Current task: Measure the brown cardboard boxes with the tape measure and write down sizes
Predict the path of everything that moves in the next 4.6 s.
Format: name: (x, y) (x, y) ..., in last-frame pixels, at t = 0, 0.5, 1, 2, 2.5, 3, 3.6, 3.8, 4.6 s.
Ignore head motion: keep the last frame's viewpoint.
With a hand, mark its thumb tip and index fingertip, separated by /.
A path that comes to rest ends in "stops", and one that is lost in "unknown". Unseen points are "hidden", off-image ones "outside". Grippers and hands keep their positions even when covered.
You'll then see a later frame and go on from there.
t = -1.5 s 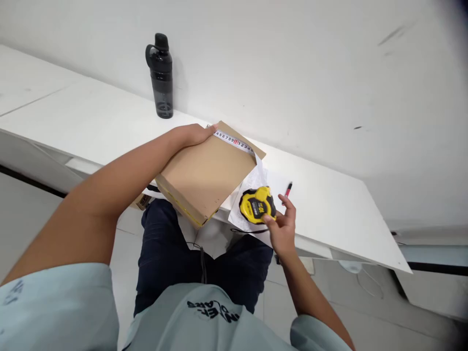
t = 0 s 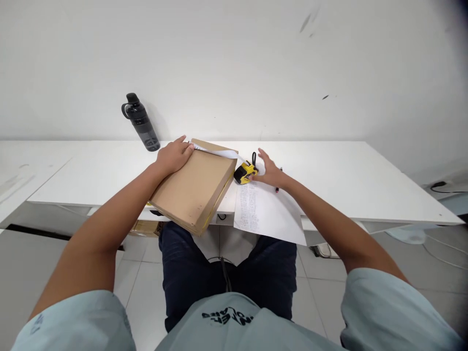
yellow and black tape measure: (245, 174) (261, 163) (295, 145) (300, 155) (287, 163) (253, 162) (250, 168) stops
left hand: (194, 147)/(195, 148) (194, 145)/(194, 147) (194, 145)/(195, 149) (195, 148)/(190, 156) (192, 146)/(190, 155) (192, 147)/(189, 156) (192, 146)/(190, 156) (192, 146)/(190, 156) (191, 146)/(187, 151)
right hand: (247, 180)/(255, 155) (258, 169)/(260, 160) (285, 148)/(289, 144) (289, 161)/(292, 159) (283, 169)/(291, 160) (247, 184)/(250, 169) (244, 186)/(262, 164) (242, 186)/(258, 167) (245, 186)/(259, 163)

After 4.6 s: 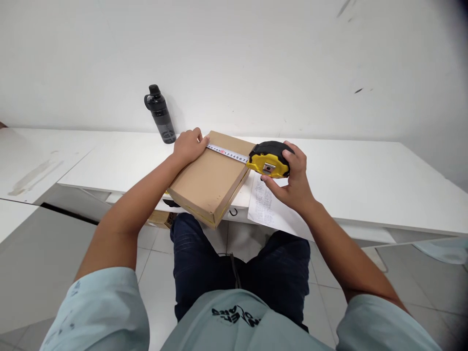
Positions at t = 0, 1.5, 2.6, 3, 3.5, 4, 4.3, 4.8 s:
yellow and black tape measure: (270, 160) (235, 162) (233, 156) stops
red and black pen: (302, 176) (302, 176) (286, 153) (301, 161) stops
left hand: (207, 136)/(203, 142) (198, 133)/(196, 140) (196, 131)/(194, 141) stops
right hand: (263, 178)/(282, 153) (253, 166)/(232, 157) (285, 156)/(287, 157) (278, 153)/(274, 166) (271, 161)/(282, 171) (272, 163)/(285, 170) stops

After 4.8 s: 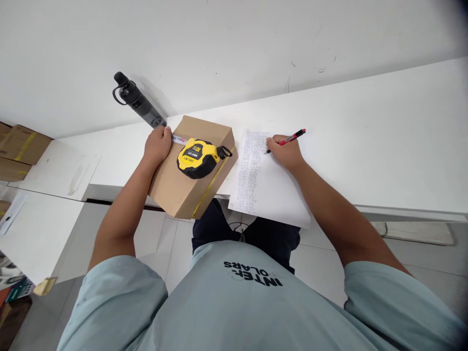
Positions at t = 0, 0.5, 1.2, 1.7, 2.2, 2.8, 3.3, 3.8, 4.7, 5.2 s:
brown cardboard box with yellow tape: (192, 168) (194, 167) (196, 155) (196, 158) (198, 158) (202, 161) (200, 162) (198, 162) (202, 161) (198, 160)
yellow and black tape measure: (197, 158) (197, 158) (197, 158) (197, 158) (197, 158) (197, 158) (193, 157) (204, 150) (221, 161) (225, 149)
red and black pen: (287, 140) (292, 141) (294, 138) (294, 139) (296, 139) (272, 151) hidden hidden hidden hidden
left hand: (168, 126)/(173, 137) (173, 122)/(176, 133) (181, 106)/(183, 117) (178, 112)/(182, 121) (179, 113)/(182, 122) (182, 116)/(189, 118) (184, 116)/(189, 126) (191, 122)/(190, 131) (192, 122)/(192, 133) (186, 125)/(189, 129)
right hand: (266, 141)/(280, 147) (270, 141)/(282, 147) (272, 139)/(279, 147) (274, 137)/(282, 146) (274, 137)/(279, 149) (270, 141)/(277, 117) (206, 166)/(190, 149) (203, 159)/(216, 148) (217, 173)/(233, 163) (215, 163)/(250, 136)

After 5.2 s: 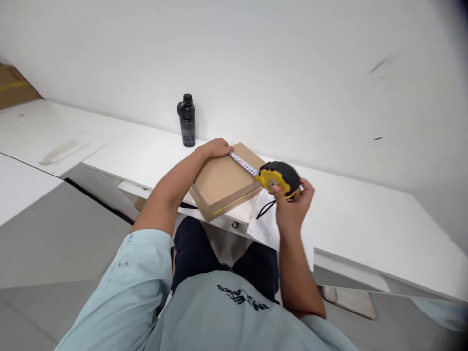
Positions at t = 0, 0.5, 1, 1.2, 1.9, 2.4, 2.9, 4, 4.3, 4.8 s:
brown cardboard box with yellow tape: (225, 181) (221, 197) (222, 199) (221, 201) (223, 197) (222, 194) (228, 192) (229, 190) (220, 182) (219, 174)
yellow and black tape measure: (279, 179) (254, 163) (232, 147) (229, 153) (248, 166) (253, 164) (266, 152) (378, 105) (372, 187) (303, 193)
left hand: (234, 151)/(227, 154) (206, 221)/(210, 197) (191, 203)/(195, 190) (196, 206)/(202, 190) (200, 204)/(206, 194) (195, 199)/(204, 192) (201, 197)/(210, 188) (199, 199)/(187, 171) (173, 180)/(173, 164) (185, 198)/(184, 189)

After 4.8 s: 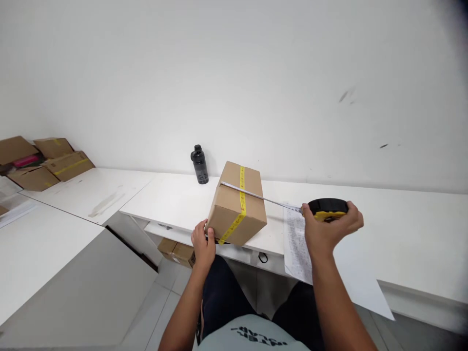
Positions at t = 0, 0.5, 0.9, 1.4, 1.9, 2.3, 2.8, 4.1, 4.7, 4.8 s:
brown cardboard box with yellow tape: (237, 203) (235, 205) (238, 206) (239, 205) (238, 203) (239, 202) (239, 188) (231, 181) stops
yellow and black tape measure: (327, 210) (327, 198) (294, 190) (278, 188) (280, 192) (296, 205) (281, 209) (272, 205) stops
left hand: (209, 229)/(207, 221) (209, 205)/(209, 191) (227, 213)/(217, 193) (226, 214)/(217, 195) (222, 214)/(209, 194) (224, 210)/(219, 202) (226, 190)/(221, 184) (239, 239)/(228, 228) (230, 241)/(228, 227) (227, 243)/(227, 227)
right hand: (302, 206)/(347, 200) (301, 198)/(345, 187) (274, 193)/(308, 175) (264, 196)/(289, 173) (268, 193)/(295, 180) (289, 196)/(310, 198) (282, 202)/(292, 206) (267, 209)/(276, 199) (316, 202)/(318, 184) (328, 208)/(325, 193)

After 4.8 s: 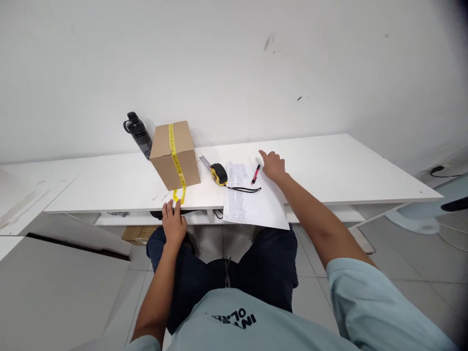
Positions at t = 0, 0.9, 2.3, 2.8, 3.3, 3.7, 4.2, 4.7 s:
yellow and black tape measure: (219, 174) (233, 169) (233, 160) stops
red and black pen: (256, 174) (267, 150) (257, 168) stops
white sheet of paper with handwriting: (254, 197) (252, 198) (242, 196) stops
left hand: (182, 215)/(180, 201) (241, 184)/(239, 187) (232, 169)/(232, 158) stops
right hand: (261, 164)/(259, 152) (254, 162)/(254, 163) (243, 167)/(249, 175) stops

